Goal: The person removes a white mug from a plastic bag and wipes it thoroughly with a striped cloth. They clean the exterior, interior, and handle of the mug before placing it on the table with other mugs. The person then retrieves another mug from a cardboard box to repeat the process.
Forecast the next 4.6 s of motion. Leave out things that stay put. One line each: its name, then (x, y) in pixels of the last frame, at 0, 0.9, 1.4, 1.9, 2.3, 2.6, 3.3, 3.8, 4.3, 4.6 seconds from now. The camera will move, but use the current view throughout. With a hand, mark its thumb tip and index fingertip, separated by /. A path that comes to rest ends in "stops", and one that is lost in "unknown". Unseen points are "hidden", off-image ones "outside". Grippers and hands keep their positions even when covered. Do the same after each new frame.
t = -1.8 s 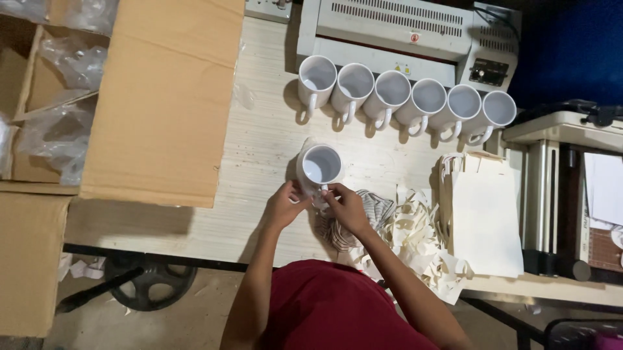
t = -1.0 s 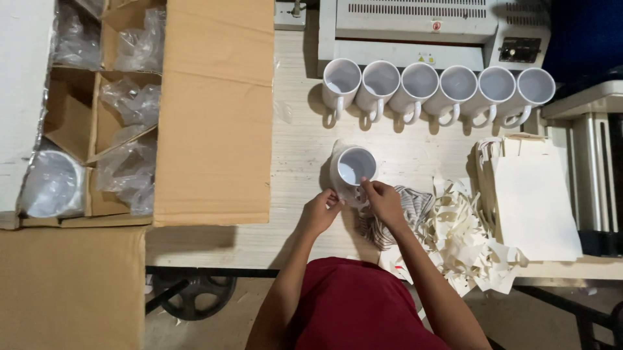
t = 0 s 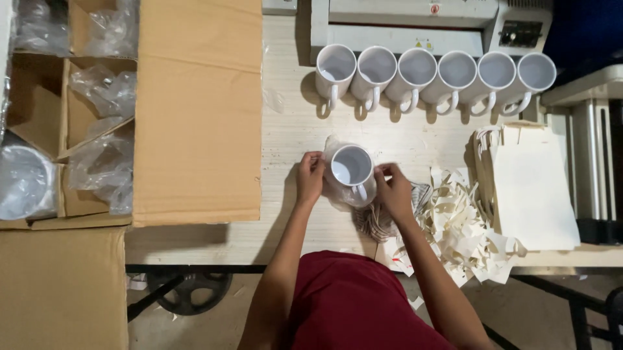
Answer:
clear plastic bag: (338, 190) (336, 188) (337, 192) (333, 180) (333, 181) (336, 178) (338, 148) (335, 142) stops
left hand: (322, 158)/(323, 156) (320, 175)/(318, 167) (320, 182)/(328, 154) (342, 202)/(321, 181) (351, 205)/(322, 173) (345, 199)/(323, 171) (345, 192)/(336, 153) (343, 193)/(334, 145) (345, 195)/(324, 142) (337, 182)/(327, 146)
right hand: (377, 169)/(378, 169) (375, 153)/(367, 149) (371, 171)/(363, 159) (367, 203)/(368, 188) (369, 209)/(376, 196) (364, 204)/(360, 193) (365, 185)/(363, 158) (358, 174)/(346, 136) (365, 166)/(355, 133) (365, 159)/(362, 147)

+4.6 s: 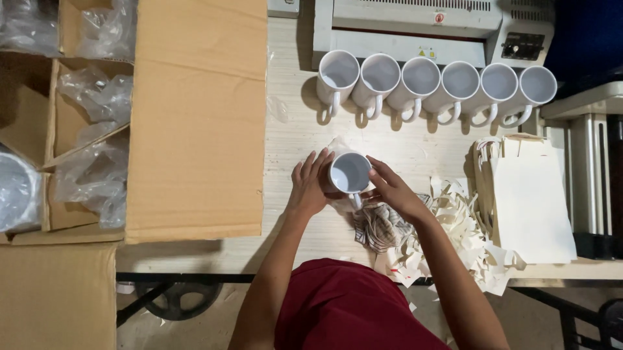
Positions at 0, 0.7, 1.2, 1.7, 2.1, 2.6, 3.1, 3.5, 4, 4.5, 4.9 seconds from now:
white ceramic mug: (349, 175) (353, 177) (368, 176) (383, 169) (377, 168) (374, 166) (369, 164) stops
clear plastic bag: (336, 149) (336, 156) (339, 170) (330, 176) (311, 172) (323, 178) (340, 184) (345, 215) (336, 239) (162, 334) (38, 82)
left hand: (339, 192)/(330, 155) (350, 207)/(328, 164) (335, 196)/(322, 165) (314, 184)/(311, 173) (315, 192)/(310, 190) (298, 181)/(315, 171) (337, 186)/(312, 170) (331, 214)/(345, 202) (324, 260)/(332, 216) outside/(98, 319) (5, 100)/(4, 96)
right hand: (371, 172)/(367, 159) (367, 184)/(369, 164) (384, 185)/(383, 164) (398, 179)/(398, 157) (392, 177)/(391, 156) (389, 172)/(394, 154) (361, 203)/(355, 188) (351, 229)/(350, 188) (352, 238)/(353, 229) (371, 209)/(368, 190) (379, 191)/(378, 177)

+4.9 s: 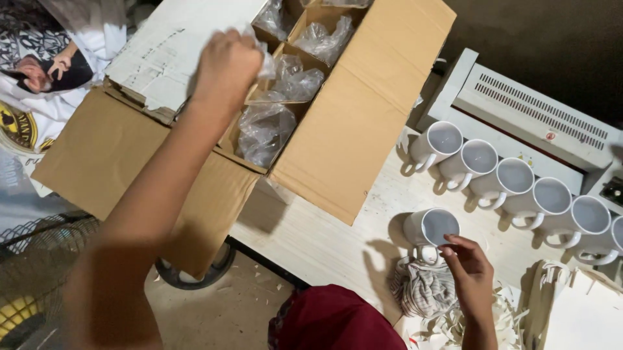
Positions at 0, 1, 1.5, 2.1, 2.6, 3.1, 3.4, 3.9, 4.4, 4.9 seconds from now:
white ceramic mug: (433, 228) (433, 228) (423, 235) (418, 235) (410, 229) (422, 229) (419, 228) (426, 235) (410, 224) (417, 233)
striped cloth: (424, 287) (424, 287) (424, 287) (433, 280) (487, 286) (448, 245) (433, 246) (431, 270) (450, 274) (479, 274)
left hand: (241, 58)/(244, 55) (352, 184)/(336, 131) (424, 263)/(415, 248) (417, 257)/(414, 254) (398, 228)/(396, 234) (417, 233)/(416, 234) (414, 222)/(410, 226) (422, 227)/(415, 233) (400, 212)/(397, 217) (408, 214)/(399, 225)
right hand: (448, 252)/(451, 239) (447, 255)/(464, 244) (418, 267)/(419, 259) (459, 286)/(449, 280) (529, 313)/(505, 291) (441, 246)/(478, 230) (426, 263)/(454, 238) (456, 259)/(440, 244) (493, 277)/(463, 254) (491, 284)/(473, 257)

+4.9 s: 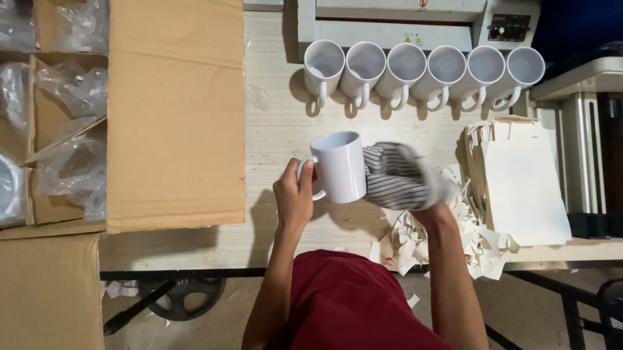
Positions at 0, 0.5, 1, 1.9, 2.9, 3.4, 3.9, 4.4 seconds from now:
white ceramic mug: (339, 167) (357, 175) (357, 172) (332, 176) (336, 159) (320, 152) (328, 148) (335, 183)
striped cloth: (404, 178) (389, 184) (394, 186) (385, 207) (374, 217) (377, 250) (365, 227) (449, 332)
left hand: (309, 162)/(311, 175) (328, 164)/(329, 176) (326, 156)/(318, 155) (294, 155)/(326, 150) (302, 151)/(340, 140) (280, 152)/(329, 130) (285, 146)/(328, 129) (300, 160)/(347, 150)
right hand: (414, 184)/(395, 164) (390, 155)/(367, 157) (397, 158)/(373, 152) (340, 232)/(345, 198) (321, 232)/(351, 185) (320, 230)/(347, 174) (332, 230)/(332, 209) (389, 231)/(378, 180)

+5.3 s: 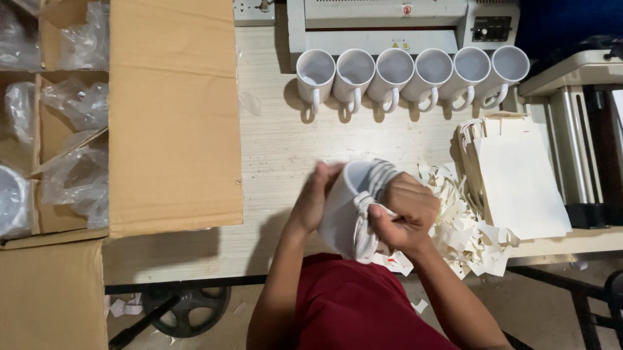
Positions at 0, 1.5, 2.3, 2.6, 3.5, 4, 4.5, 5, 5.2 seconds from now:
white ceramic mug: (346, 206) (352, 185) (340, 163) (361, 162) (352, 179) (344, 175) (338, 167) (348, 190) (351, 192)
striped cloth: (372, 202) (360, 235) (336, 208) (349, 209) (355, 232) (341, 232) (343, 220) (352, 227) (338, 233)
left hand: (324, 175)/(352, 163) (333, 176)/(341, 145) (332, 160)/(327, 151) (328, 172)/(324, 162) (338, 182)/(340, 168) (332, 170)/(331, 158) (321, 171)/(324, 162) (351, 187)/(331, 159) (350, 190)/(326, 144)
right hand: (370, 204)/(393, 216) (337, 252)/(336, 227) (320, 216)/(324, 185) (342, 193)/(343, 178) (346, 205)/(339, 187) (351, 217)/(342, 205) (346, 177)/(330, 176) (337, 209)/(333, 196) (340, 215)/(336, 206)

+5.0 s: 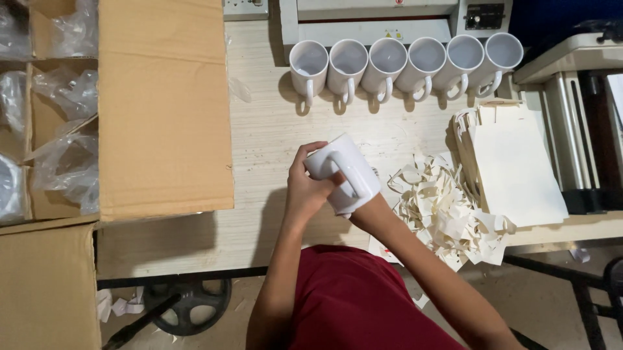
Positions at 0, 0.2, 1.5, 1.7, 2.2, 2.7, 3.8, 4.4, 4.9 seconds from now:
white ceramic mug: (343, 175) (345, 175) (326, 155) (325, 157) (338, 157) (346, 156) (338, 174) (334, 176) (344, 174)
striped cloth: (349, 213) (335, 220) (400, 212) (403, 198) (351, 219) (355, 199) (353, 219) (387, 176) (364, 168)
left hand: (345, 171)/(326, 145) (343, 172)/(321, 130) (290, 144)/(322, 144) (289, 145)/(324, 140) (317, 148)/(329, 148) (300, 158)/(328, 154) (306, 161)/(338, 164) (304, 157)/(333, 155) (318, 162)/(324, 164)
right hand: (333, 196)/(329, 183) (336, 202)/(333, 193) (356, 193)/(364, 176) (365, 200)/(378, 182) (350, 199)/(339, 188) (351, 197)/(348, 183) (356, 216)/(342, 198) (357, 224)/(354, 193) (355, 197)/(356, 194)

